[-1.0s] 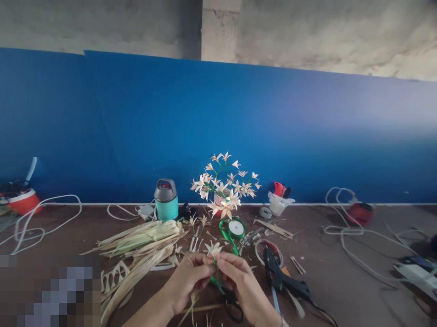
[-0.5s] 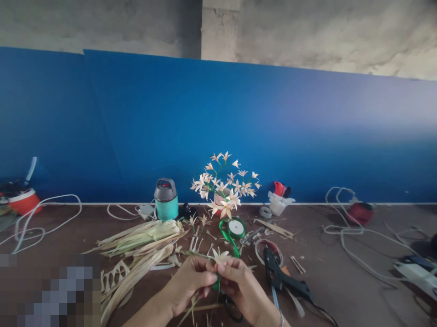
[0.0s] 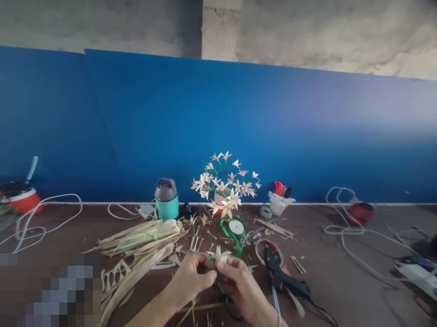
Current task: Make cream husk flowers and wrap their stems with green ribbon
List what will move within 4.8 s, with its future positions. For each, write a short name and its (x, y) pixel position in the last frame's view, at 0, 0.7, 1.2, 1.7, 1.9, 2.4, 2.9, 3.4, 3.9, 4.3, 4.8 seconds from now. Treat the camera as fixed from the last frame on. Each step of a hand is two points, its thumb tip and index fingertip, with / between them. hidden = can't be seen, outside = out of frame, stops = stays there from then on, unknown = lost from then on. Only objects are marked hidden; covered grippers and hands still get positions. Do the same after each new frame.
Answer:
green satin ribbon: (214, 269) (214, 268) (214, 269) (228, 250) (228, 250) (228, 252) (215, 273) (213, 262) (211, 260) (211, 261) (217, 280)
left hand: (214, 273)/(212, 275) (215, 272)/(213, 278) (211, 267)/(211, 275) (208, 261)/(211, 268) (205, 261)/(209, 267) (205, 264)/(210, 267) (213, 263)/(209, 272) (211, 267)/(214, 276) (210, 269)/(214, 278) (212, 270)/(217, 279) (218, 269)/(215, 277)
right hand: (217, 262)/(222, 272) (217, 262)/(222, 274) (217, 263)/(221, 267) (218, 264)/(223, 273) (220, 263)/(222, 276) (218, 264)/(219, 272) (216, 262)/(214, 261) (216, 262)/(217, 265) (216, 264)/(222, 269) (216, 263)/(222, 271) (218, 262)/(219, 268)

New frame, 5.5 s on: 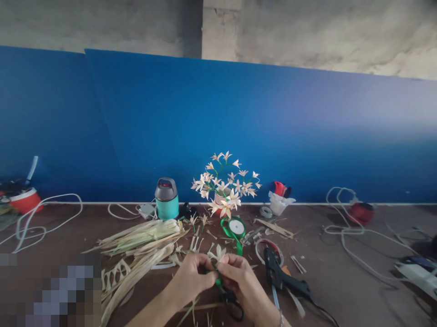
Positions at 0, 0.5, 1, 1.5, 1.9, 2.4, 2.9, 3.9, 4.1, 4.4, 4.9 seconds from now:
green satin ribbon: (218, 281) (218, 280) (214, 267) (217, 267) (220, 276) (218, 286) (214, 265) (216, 279) (216, 288) (222, 290) (218, 276)
left hand: (215, 274)/(212, 278) (215, 274)/(211, 279) (214, 271)/(215, 279) (217, 274)/(215, 281) (222, 278)/(213, 285) (218, 280)/(217, 288) (211, 273)/(212, 281) (218, 266)/(215, 281) (221, 268)/(217, 280) (222, 272)/(215, 282) (219, 269)/(215, 283)

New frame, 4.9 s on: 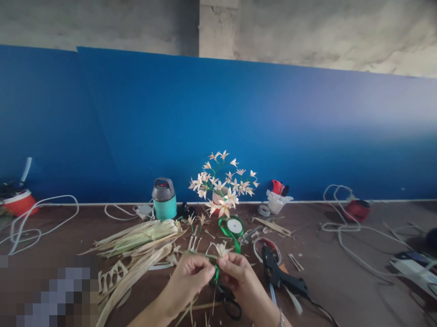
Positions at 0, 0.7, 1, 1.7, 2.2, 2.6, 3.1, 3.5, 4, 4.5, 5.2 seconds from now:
green satin ribbon: (216, 275) (218, 282) (216, 276) (217, 282) (216, 288) (218, 285) (218, 280) (220, 283) (220, 286) (216, 292) (220, 288)
left hand: (217, 269)/(212, 283) (216, 277)/(207, 284) (212, 271)/(209, 282) (217, 273)/(212, 284) (223, 276)/(211, 287) (218, 278)/(211, 283) (212, 275)/(210, 286) (215, 277)/(209, 286) (217, 283)/(210, 287) (220, 284)/(213, 289) (213, 281)/(207, 286)
right hand: (219, 260)/(225, 272) (216, 266)/(223, 275) (212, 262)/(220, 272) (214, 264)/(220, 273) (220, 271)/(221, 276) (218, 270)/(221, 277) (211, 267)/(220, 273) (212, 269)/(221, 272) (212, 271)/(221, 274) (219, 270)/(215, 276) (215, 273)/(222, 280)

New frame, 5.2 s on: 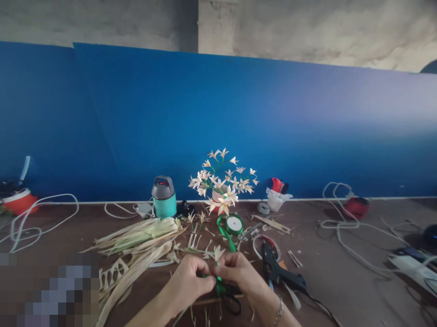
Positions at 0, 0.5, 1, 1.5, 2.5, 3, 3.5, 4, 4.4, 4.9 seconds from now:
left hand: (213, 277)/(207, 282) (216, 277)/(207, 284) (214, 273)/(209, 283) (217, 282)/(208, 290) (218, 273)/(213, 281) (213, 274)/(208, 281) (214, 274)/(211, 287) (220, 274)/(213, 284) (218, 281)/(215, 287) (217, 273)/(209, 282)
right hand: (215, 269)/(222, 276) (211, 266)/(221, 274) (212, 263)/(222, 271) (210, 270)/(221, 275) (219, 263)/(226, 271) (210, 264)/(221, 269) (209, 261)/(220, 269) (220, 264)/(217, 268) (219, 269)/(220, 276) (211, 262)/(222, 270)

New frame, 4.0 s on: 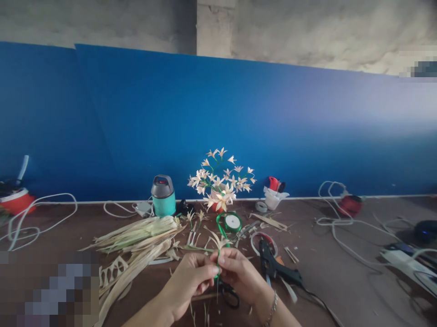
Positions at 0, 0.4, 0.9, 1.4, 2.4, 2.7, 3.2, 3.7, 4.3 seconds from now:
cream husk flower with stem: (219, 247) (220, 252) (216, 245) (218, 245) (214, 246) (214, 248) (203, 235) (205, 236) (213, 243)
green satin ribbon: (218, 277) (217, 281) (220, 275) (216, 274) (219, 278) (219, 279) (212, 267) (212, 267) (217, 274)
left hand: (219, 269)/(212, 279) (217, 275)/(214, 281) (216, 268)/(208, 277) (215, 270)/(207, 277) (214, 270)/(208, 279) (210, 272)/(207, 283) (208, 255)/(204, 266) (212, 257)/(205, 268) (215, 265)/(214, 274)
right hand: (219, 259)/(216, 263) (218, 264)/(219, 271) (211, 257)/(221, 265) (217, 256)/(216, 263) (210, 260)/(220, 267) (208, 262)/(219, 268) (215, 249)/(215, 262) (213, 251)/(213, 260) (213, 257)/(218, 265)

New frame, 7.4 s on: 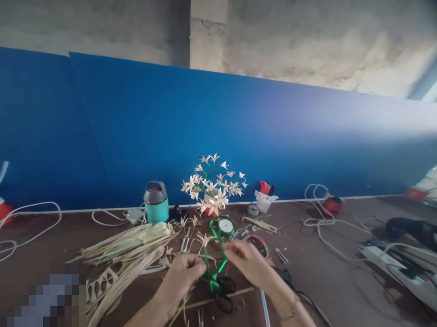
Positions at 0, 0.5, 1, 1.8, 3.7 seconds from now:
black hot glue gun: (282, 275) (262, 260) (237, 272) (232, 277) (237, 262)
left hand: (208, 265)/(201, 273) (206, 259)/(199, 270) (206, 258)/(201, 270) (205, 261)/(202, 271) (210, 279)/(215, 274)
right hand: (229, 253)/(225, 254) (280, 277)/(266, 254) (229, 281)/(229, 270) (226, 281)/(231, 267) (222, 266)/(225, 270)

